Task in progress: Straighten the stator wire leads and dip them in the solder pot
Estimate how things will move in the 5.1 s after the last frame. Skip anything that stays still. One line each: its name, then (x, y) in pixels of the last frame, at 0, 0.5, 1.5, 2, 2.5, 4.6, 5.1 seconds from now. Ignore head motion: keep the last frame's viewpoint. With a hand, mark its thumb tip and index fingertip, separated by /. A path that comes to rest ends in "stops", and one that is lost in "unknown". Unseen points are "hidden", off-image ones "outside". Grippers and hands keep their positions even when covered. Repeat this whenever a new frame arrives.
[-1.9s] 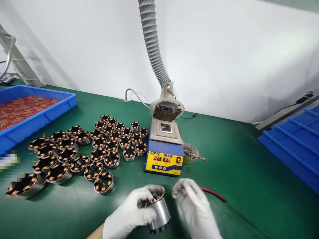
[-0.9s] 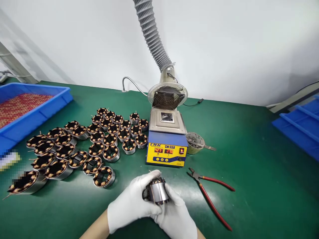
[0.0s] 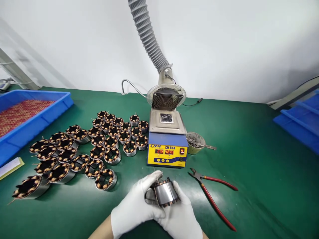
metal stator with copper windings: (165, 193) (158, 198) (153, 198) (152, 197) (154, 197) (173, 104) (186, 98)
left hand: (161, 213)/(161, 176) (157, 183)/(155, 176) (152, 181)/(150, 179) (151, 172)/(151, 172) (146, 172)/(151, 171) unknown
right hand: (173, 181)/(153, 183) (164, 191)/(148, 191) (146, 201)/(155, 197) (146, 202)/(154, 195) (147, 205)/(156, 178) (166, 104)/(168, 104) (186, 87)/(184, 91)

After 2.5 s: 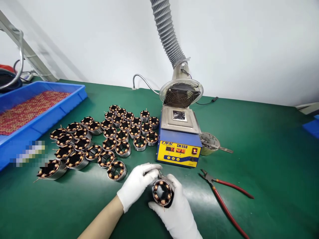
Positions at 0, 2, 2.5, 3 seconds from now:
metal stator with copper windings: (162, 193) (190, 101) (205, 95) (202, 137)
right hand: (155, 199)/(165, 175) (182, 100)/(184, 100) (207, 82)/(204, 87) (187, 139)/(199, 116)

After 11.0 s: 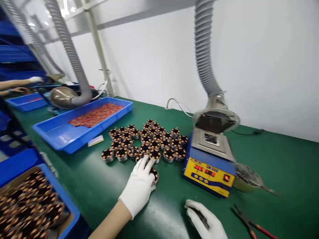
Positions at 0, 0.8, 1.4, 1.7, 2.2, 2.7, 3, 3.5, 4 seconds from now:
metal stator with copper windings: (152, 177) (194, 207) (201, 215) (195, 203) (192, 201) (201, 206) (201, 207) (196, 207) (193, 208)
left hand: (157, 186)/(154, 182) (195, 227)/(197, 221) (203, 225)/(197, 218) (189, 223)/(196, 192) (194, 198)/(196, 195) (194, 222)/(196, 188) (191, 221)/(198, 195) (187, 179)/(186, 182) (186, 183)/(181, 184)
right hand: (190, 205)/(185, 203) (205, 201)/(202, 203) (233, 206)/(222, 201) (201, 199)/(186, 191) (198, 202)/(187, 186) (211, 199)/(190, 191) (211, 201)/(192, 191) (200, 206)/(187, 191) (190, 212)/(189, 192)

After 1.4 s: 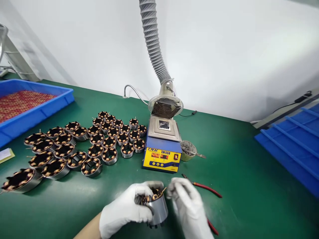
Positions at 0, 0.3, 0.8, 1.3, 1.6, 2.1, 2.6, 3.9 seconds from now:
metal stator with copper windings: (154, 207) (152, 191) (149, 192) (157, 191) (156, 193) (151, 198) (150, 197) (147, 198)
left hand: (155, 220)/(153, 207) (148, 212)/(154, 178) (150, 187)/(154, 181) (151, 210)/(154, 174) (149, 210)/(156, 179) (142, 174)/(143, 174) (143, 176)/(140, 177) (138, 166)/(137, 164)
right hand: (178, 185)/(172, 181) (156, 187)/(144, 184) (153, 191)/(145, 178) (164, 182)/(147, 182) (164, 184)/(149, 182) (155, 195)/(145, 183) (147, 203)/(147, 182) (138, 202)/(148, 184)

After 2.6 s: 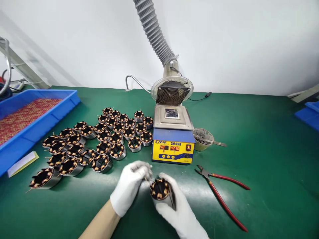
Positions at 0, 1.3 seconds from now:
left hand: (152, 171)/(149, 172) (145, 160)/(146, 158)
right hand: (159, 199)/(158, 176) (151, 196)/(159, 178)

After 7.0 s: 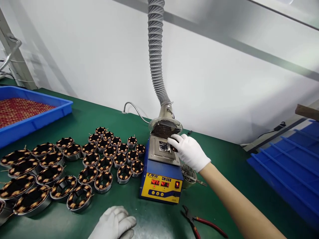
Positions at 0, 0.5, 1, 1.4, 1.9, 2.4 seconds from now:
metal stator with copper windings: (175, 143) (172, 144) (172, 145) (172, 146) (182, 136) (181, 134)
right hand: (177, 144)/(169, 140) (177, 144)/(167, 141) (177, 144)/(168, 141) (177, 146)/(167, 142) (178, 139)/(183, 131) (176, 137)/(182, 133)

